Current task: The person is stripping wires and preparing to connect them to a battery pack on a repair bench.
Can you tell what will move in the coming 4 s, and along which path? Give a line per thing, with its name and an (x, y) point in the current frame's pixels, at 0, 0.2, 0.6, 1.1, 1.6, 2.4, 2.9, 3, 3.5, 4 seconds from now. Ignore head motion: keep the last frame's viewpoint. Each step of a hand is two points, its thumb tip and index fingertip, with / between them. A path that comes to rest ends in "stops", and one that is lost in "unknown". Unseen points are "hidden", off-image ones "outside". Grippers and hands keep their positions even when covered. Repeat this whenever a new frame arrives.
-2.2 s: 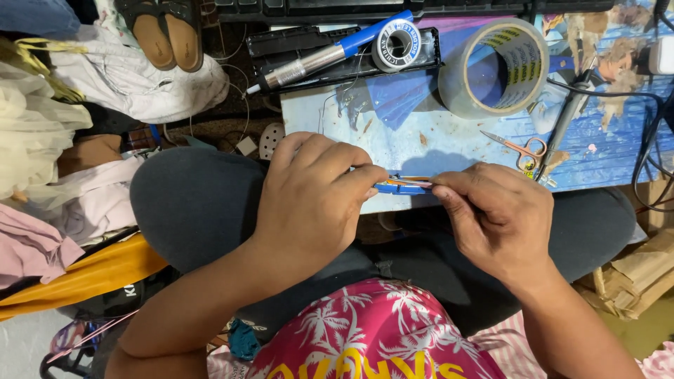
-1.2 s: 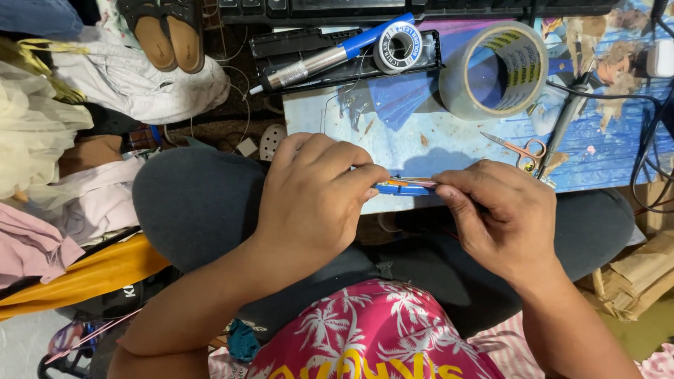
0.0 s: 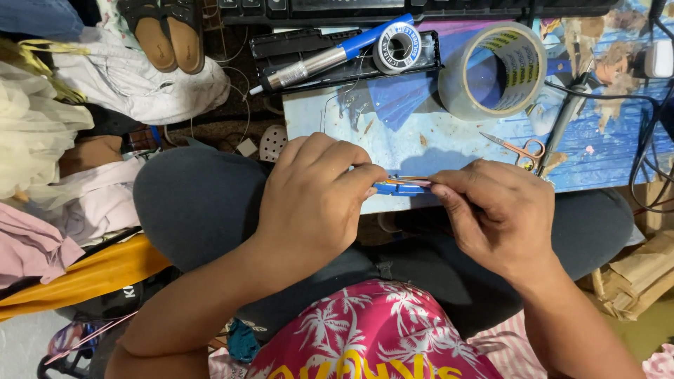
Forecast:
left hand: (367, 179)/(383, 179) (367, 179)/(383, 177) (368, 181)/(383, 178) (370, 188)/(381, 169) (365, 183)/(381, 165) (365, 180)/(386, 175) (368, 188)/(381, 164) (367, 187)/(380, 164) (363, 178)/(385, 171) (365, 177)/(386, 172)

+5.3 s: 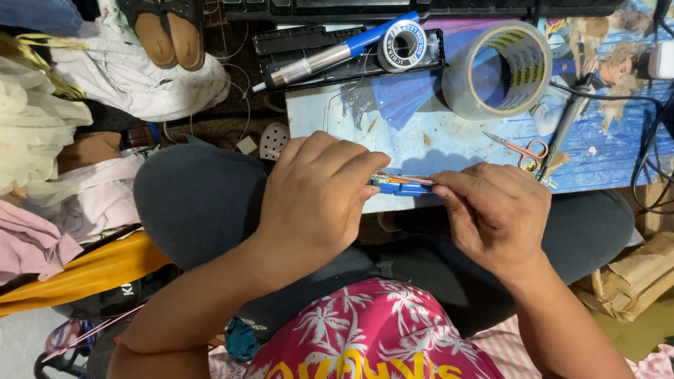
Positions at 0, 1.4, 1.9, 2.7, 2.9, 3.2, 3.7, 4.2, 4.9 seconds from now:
left hand: (371, 184)/(384, 164) (370, 176)/(390, 173) stops
right hand: (438, 185)/(433, 179) (442, 185)/(433, 180) (442, 184)/(433, 176) (427, 176)/(425, 170) (423, 173)/(424, 169) (422, 174)/(422, 170) (464, 186)/(463, 179) (462, 189)/(459, 181) (413, 175)/(414, 170)

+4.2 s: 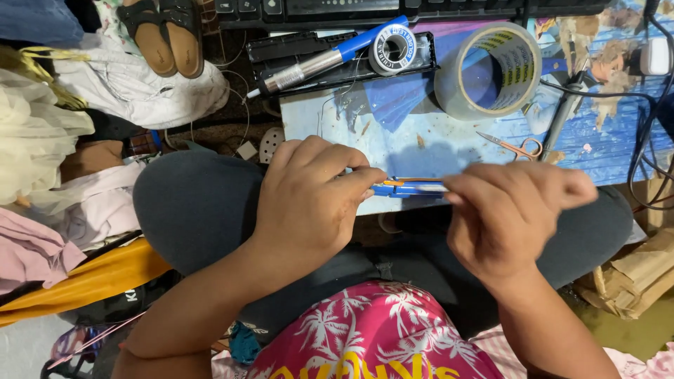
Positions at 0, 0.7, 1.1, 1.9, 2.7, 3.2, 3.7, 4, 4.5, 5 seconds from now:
left hand: (362, 181)/(383, 177) (372, 179)/(384, 178) (371, 178)/(384, 179) (370, 177)/(384, 178) (368, 178)/(383, 176) (366, 179)/(383, 177) (367, 177)/(385, 177) (365, 188)/(380, 165) stops
right hand: (453, 189)/(452, 182) (405, 176)/(407, 171) (408, 172)/(406, 176) (406, 174)/(404, 172) (403, 176)/(406, 176) (404, 178)/(409, 175) (407, 178)/(409, 175) stops

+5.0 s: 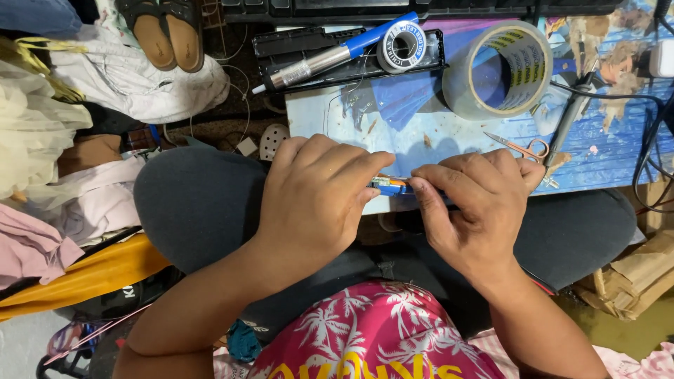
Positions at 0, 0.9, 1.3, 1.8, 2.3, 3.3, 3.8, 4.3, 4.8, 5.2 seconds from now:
left hand: (372, 187)/(389, 162) (373, 187)/(389, 163) (374, 188)/(387, 165) (373, 187)/(386, 165) (372, 188)/(386, 165) (375, 177)/(388, 176) (373, 187)/(384, 170) (376, 186)/(384, 172) (374, 179)/(388, 178) (375, 180)/(388, 179)

